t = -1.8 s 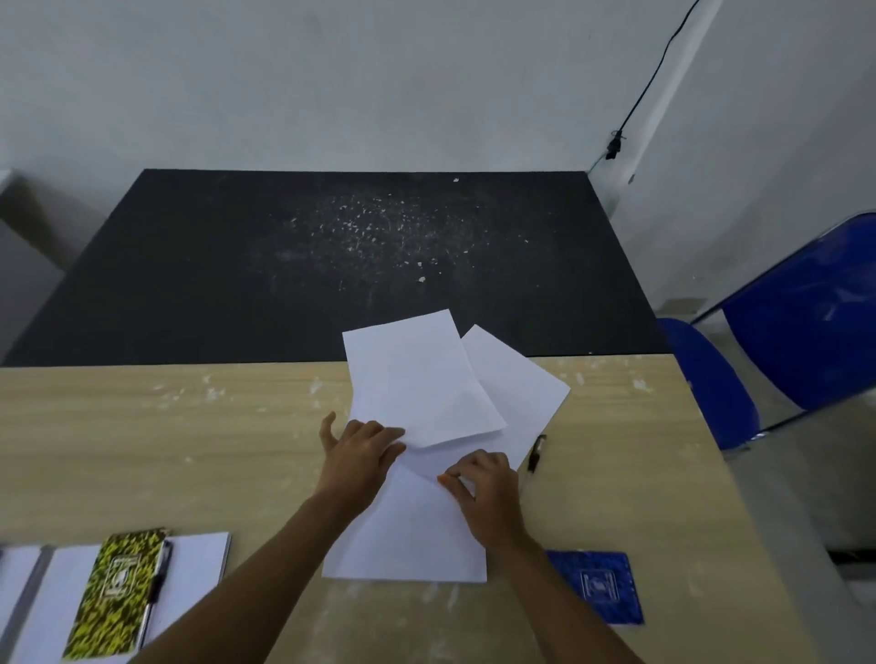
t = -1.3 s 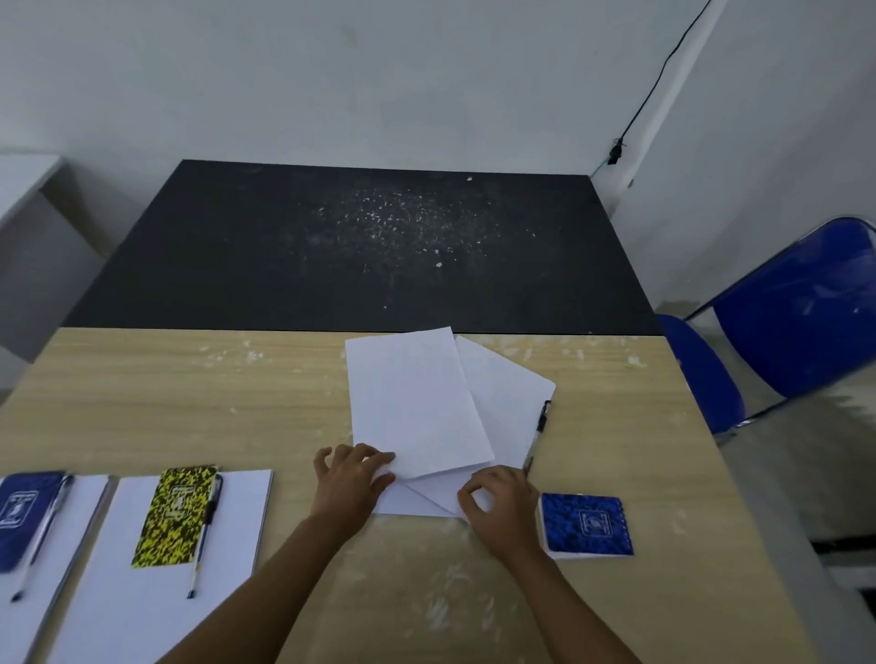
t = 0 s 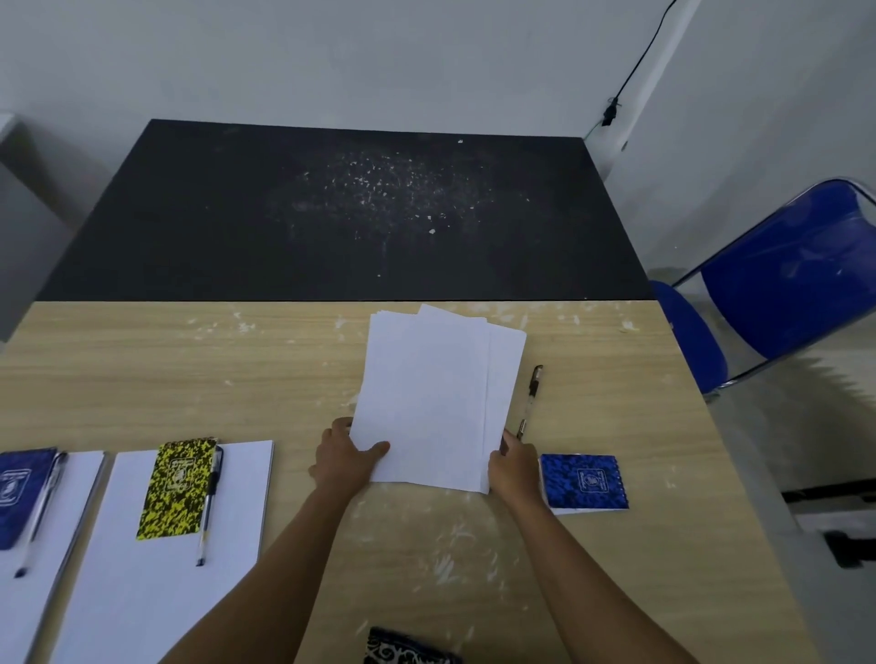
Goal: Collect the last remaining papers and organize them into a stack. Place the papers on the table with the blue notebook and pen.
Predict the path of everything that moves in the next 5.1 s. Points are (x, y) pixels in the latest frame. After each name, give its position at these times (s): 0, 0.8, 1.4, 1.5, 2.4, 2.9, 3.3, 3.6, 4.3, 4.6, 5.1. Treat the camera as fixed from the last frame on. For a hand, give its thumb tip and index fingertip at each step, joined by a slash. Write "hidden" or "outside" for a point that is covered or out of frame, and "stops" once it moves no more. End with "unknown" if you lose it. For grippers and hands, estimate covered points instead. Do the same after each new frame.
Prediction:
stack of white paper sheets: (433, 400) (432, 396) (424, 436) (422, 434) (438, 462) (423, 475) (423, 481) (425, 491) (430, 544) (432, 543) (431, 556)
left hand: (386, 445)/(350, 425) (384, 456)/(352, 432) (368, 447)/(367, 429) (364, 446)/(363, 422) (362, 476)/(363, 436) (366, 489)/(369, 455) (362, 498)/(367, 465) (360, 509)/(366, 471) (375, 527)/(368, 502) (387, 537)/(345, 513) (492, 558)/(469, 516)
right hand: (505, 461)/(485, 454) (473, 435)/(489, 425) (483, 484)/(480, 452) (482, 494)/(480, 458) (517, 469)/(510, 434) (482, 487)/(483, 447) (485, 487)/(487, 450) (497, 504)/(499, 461) (504, 522)/(508, 513) (568, 513)/(567, 503) (591, 492)/(627, 498)

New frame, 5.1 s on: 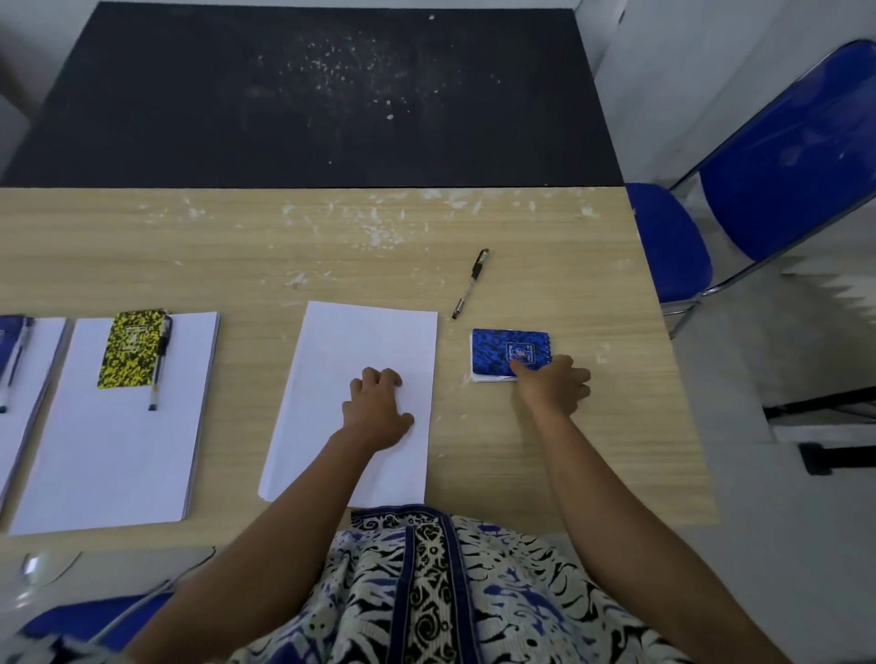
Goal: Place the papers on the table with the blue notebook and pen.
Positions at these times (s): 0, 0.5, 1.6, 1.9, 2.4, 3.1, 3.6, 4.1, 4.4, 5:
small blue patterned spiral notebook: (511, 353) (490, 354) (435, 311) (408, 307) (386, 341) (339, 339) (332, 334) (324, 346) (293, 348) (287, 354)
left hand: (412, 413)/(396, 380) (415, 412)/(395, 379) (442, 358)/(410, 310) (419, 346)/(398, 308) (381, 360)/(384, 349) (330, 367)/(333, 336) (327, 385)/(336, 359) (313, 381)/(314, 323) (296, 386)/(294, 341) (293, 390)/(287, 348)
right hand: (514, 361)/(553, 369) (497, 385)/(514, 326) (436, 354)/(456, 279) (407, 345)/(419, 272) (386, 285)/(368, 288) (368, 310)/(366, 320) (360, 309)/(361, 304) (344, 323)/(357, 316) (406, 377)/(444, 381) (396, 379)/(428, 384)

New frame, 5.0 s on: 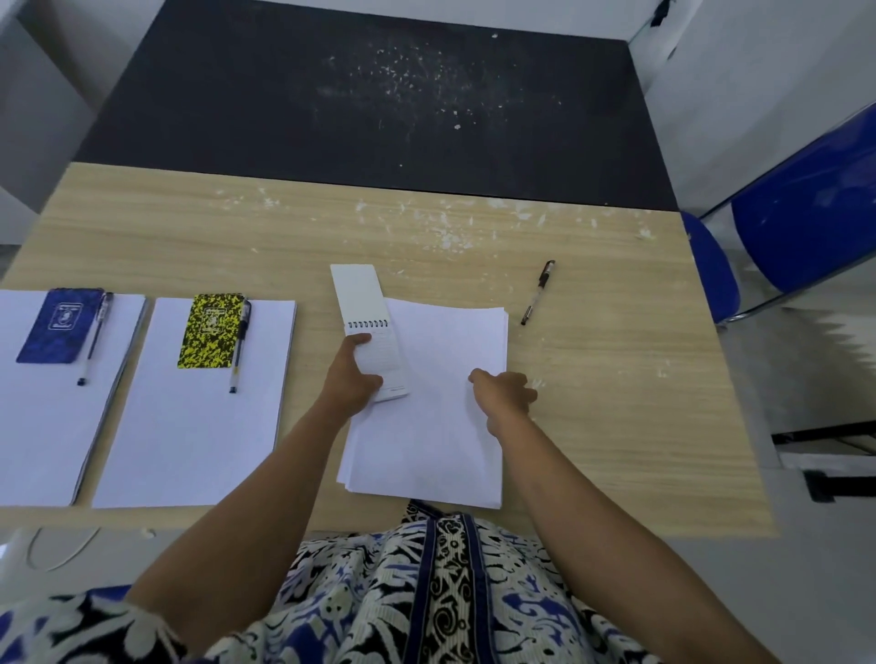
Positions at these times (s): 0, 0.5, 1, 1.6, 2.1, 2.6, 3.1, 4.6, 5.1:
stack of white paper sheets: (431, 400) (425, 401) (442, 393) (474, 380) (413, 396) (406, 403) stops
small blue patterned spiral notebook: (374, 346) (370, 349) (367, 338) (384, 313) (394, 277) (394, 277) (394, 277) (394, 305) (396, 339)
left hand: (375, 382)/(368, 341) (374, 383)/(363, 343) (367, 374)/(358, 334) (392, 355)/(370, 316) (356, 358)/(347, 340) (351, 365)/(334, 347) (360, 352)/(333, 344) (367, 250)/(398, 298) (398, 355)/(386, 330)
right hand: (474, 379)/(501, 386) (478, 382)/(483, 380) (501, 374)/(506, 358) (528, 359)/(535, 344) (469, 372)/(480, 360) (458, 383)/(476, 368) (450, 379)/(474, 370) (444, 343)/(427, 313) (454, 363)/(484, 350)

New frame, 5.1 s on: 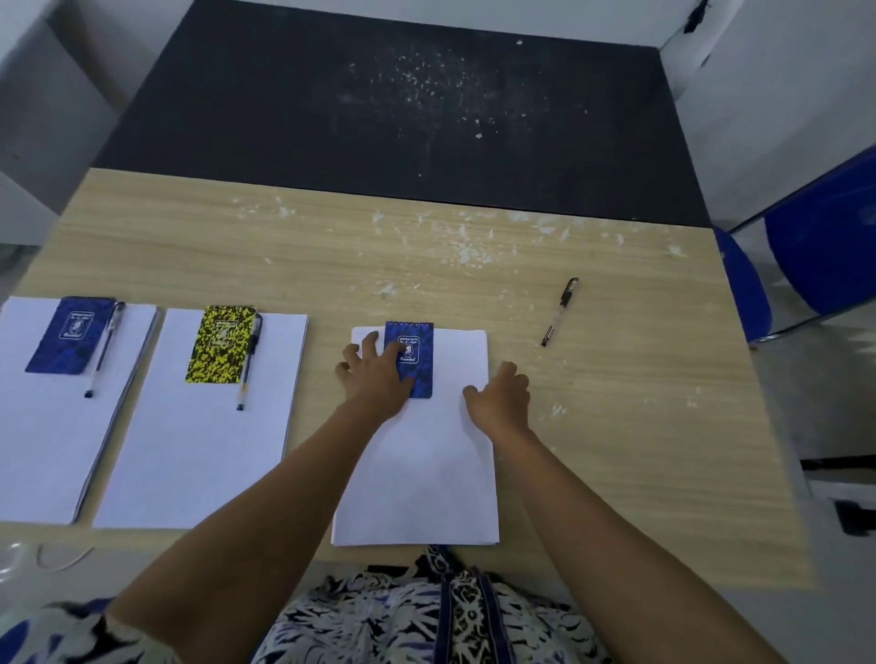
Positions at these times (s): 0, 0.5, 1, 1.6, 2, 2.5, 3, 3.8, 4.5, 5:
stack of white paper sheets: (418, 433) (416, 438) (408, 427) (387, 413) stops
small blue patterned spiral notebook: (409, 359) (406, 366) (401, 356) (389, 348) (396, 341) (381, 342) stops
clear pen with black cap: (560, 312) (560, 312) (560, 312) (560, 312) (560, 312) (560, 312) (475, 330) (413, 363) (412, 359) (414, 344)
left hand: (412, 376)/(400, 348) (407, 361)/(398, 319) (403, 352)/(403, 313) (389, 346)/(385, 299) (406, 345)/(395, 305) (437, 365)/(420, 327) (407, 384)/(389, 350) (399, 407)/(388, 362) (419, 401)/(410, 356) (405, 387)/(407, 353)
right hand: (470, 387)/(501, 373) (466, 392)/(498, 383) (464, 377)/(474, 372) (448, 368)/(457, 357) (462, 354)/(477, 350) (537, 345)/(546, 333) (486, 368)/(482, 357) (413, 407)/(420, 383) (458, 407)/(465, 389) (464, 407)/(471, 389)

